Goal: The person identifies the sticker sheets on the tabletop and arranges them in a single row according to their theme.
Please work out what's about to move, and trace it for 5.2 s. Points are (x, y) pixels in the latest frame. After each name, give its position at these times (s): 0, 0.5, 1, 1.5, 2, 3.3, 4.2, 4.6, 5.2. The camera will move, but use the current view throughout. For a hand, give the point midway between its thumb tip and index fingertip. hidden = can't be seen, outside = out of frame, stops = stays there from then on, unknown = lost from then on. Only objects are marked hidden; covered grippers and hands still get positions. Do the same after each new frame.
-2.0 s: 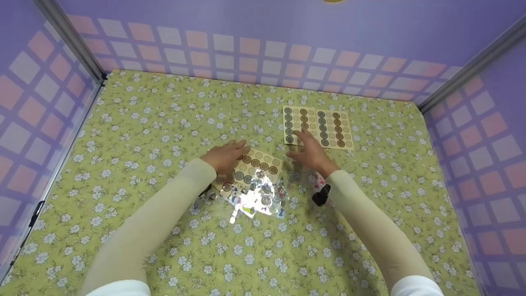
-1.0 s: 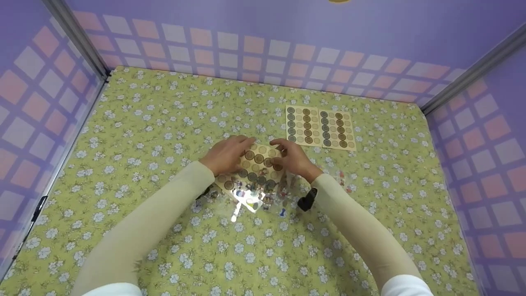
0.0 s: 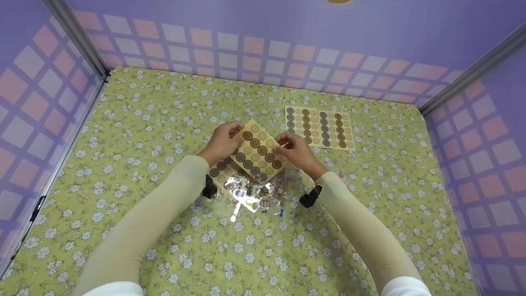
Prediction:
kraft sheet of round stickers: (258, 151) (272, 138) (275, 130) (273, 136) (280, 134) (269, 117) (269, 119) stops
left hand: (243, 133) (242, 116) (255, 122) (255, 123) (256, 130) (250, 121) stops
right hand: (271, 142) (284, 131) (290, 128) (288, 131) (293, 130) (291, 134) (289, 151) (287, 154) (282, 154)

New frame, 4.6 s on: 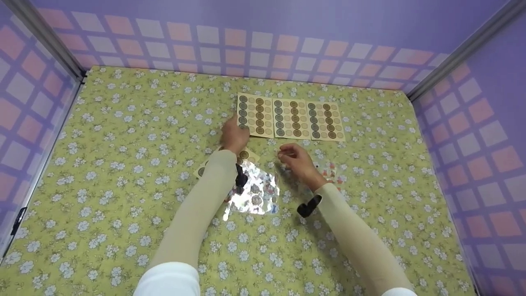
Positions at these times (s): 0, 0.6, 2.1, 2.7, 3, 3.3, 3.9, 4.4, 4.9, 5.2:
kraft sheet of round stickers: (239, 162) (239, 162) (223, 167) (217, 169) (217, 166) (214, 155) (223, 142) (233, 138) (244, 130) (248, 127)
left hand: (240, 116) (240, 119) (225, 147) (224, 140) (219, 135) (214, 123) (221, 109) (226, 106) (232, 111) (233, 121)
right hand: (277, 149) (271, 148) (255, 149) (253, 148) (253, 146) (251, 144) (249, 138) (251, 133) (262, 126) (265, 126)

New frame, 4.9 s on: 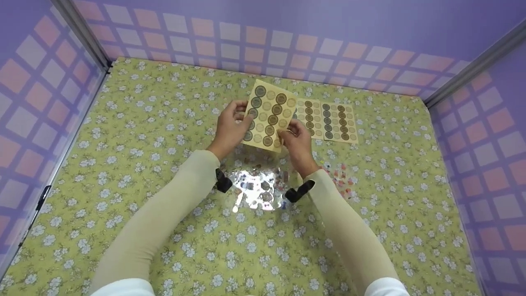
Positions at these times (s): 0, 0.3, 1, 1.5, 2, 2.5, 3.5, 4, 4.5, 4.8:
kraft sheet of round stickers: (268, 116) (272, 114) (272, 111) (271, 109) (265, 110) (247, 103) (233, 104) stops
left hand: (250, 106) (249, 116) (250, 118) (248, 117) (243, 119) (228, 112) (217, 107) stops
right hand: (277, 123) (280, 122) (281, 120) (276, 128) (275, 127) (287, 128) (311, 138) (322, 152) (330, 166) (333, 171)

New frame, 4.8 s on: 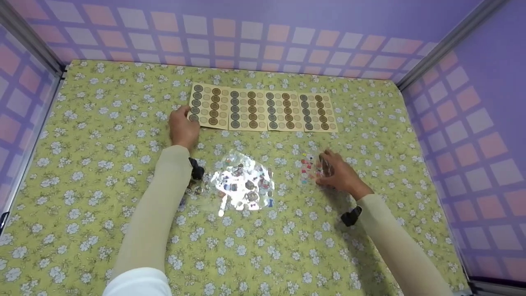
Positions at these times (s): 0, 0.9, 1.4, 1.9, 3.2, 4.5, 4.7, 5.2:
clear sheet of pink stickers: (318, 172) (318, 171) (318, 170) (318, 168) (325, 163) stops
clear sheet of cartoon stickers: (254, 187) (254, 187) (254, 187) (254, 187) (263, 175) (267, 163) (267, 155) (266, 153)
left hand: (191, 110) (191, 121) (219, 130) (246, 168) (262, 167) (245, 144) stops
right hand: (315, 162) (316, 161) (318, 159) (307, 167) (300, 155) (279, 144) (282, 141) (281, 146)

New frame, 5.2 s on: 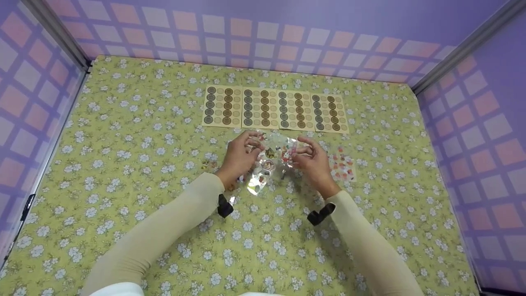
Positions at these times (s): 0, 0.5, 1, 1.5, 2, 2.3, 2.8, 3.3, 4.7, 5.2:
clear sheet of cartoon stickers: (276, 150) (280, 145) (284, 139) (286, 146) (292, 152) (292, 152) (294, 154) (294, 156) (299, 155) (301, 154)
left hand: (260, 139) (261, 132) (262, 137) (265, 144) (269, 145) (271, 146) (272, 149) (275, 151) (298, 171) (302, 170)
right hand: (292, 144) (296, 146) (292, 148) (300, 136) (305, 140) (306, 141) (318, 139) (326, 148) stops

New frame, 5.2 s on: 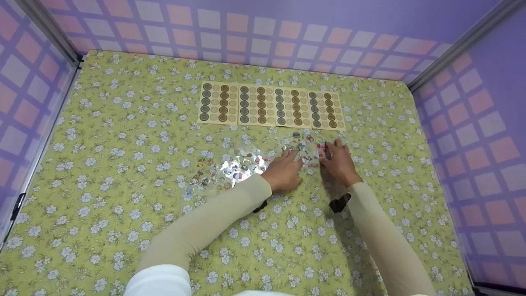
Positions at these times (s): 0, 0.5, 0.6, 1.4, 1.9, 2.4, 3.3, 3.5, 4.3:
clear sheet of multicolored stickers: (247, 167) (247, 167) (247, 167) (246, 170) (251, 170) (251, 168) (251, 162) (252, 156) (257, 152)
left hand: (299, 168) (300, 168) (300, 168) (269, 166) (250, 164) (248, 164) (247, 151) (247, 147) (235, 135)
right hand: (320, 146) (320, 144) (320, 144) (307, 143) (285, 147) (264, 152) (268, 141) stops

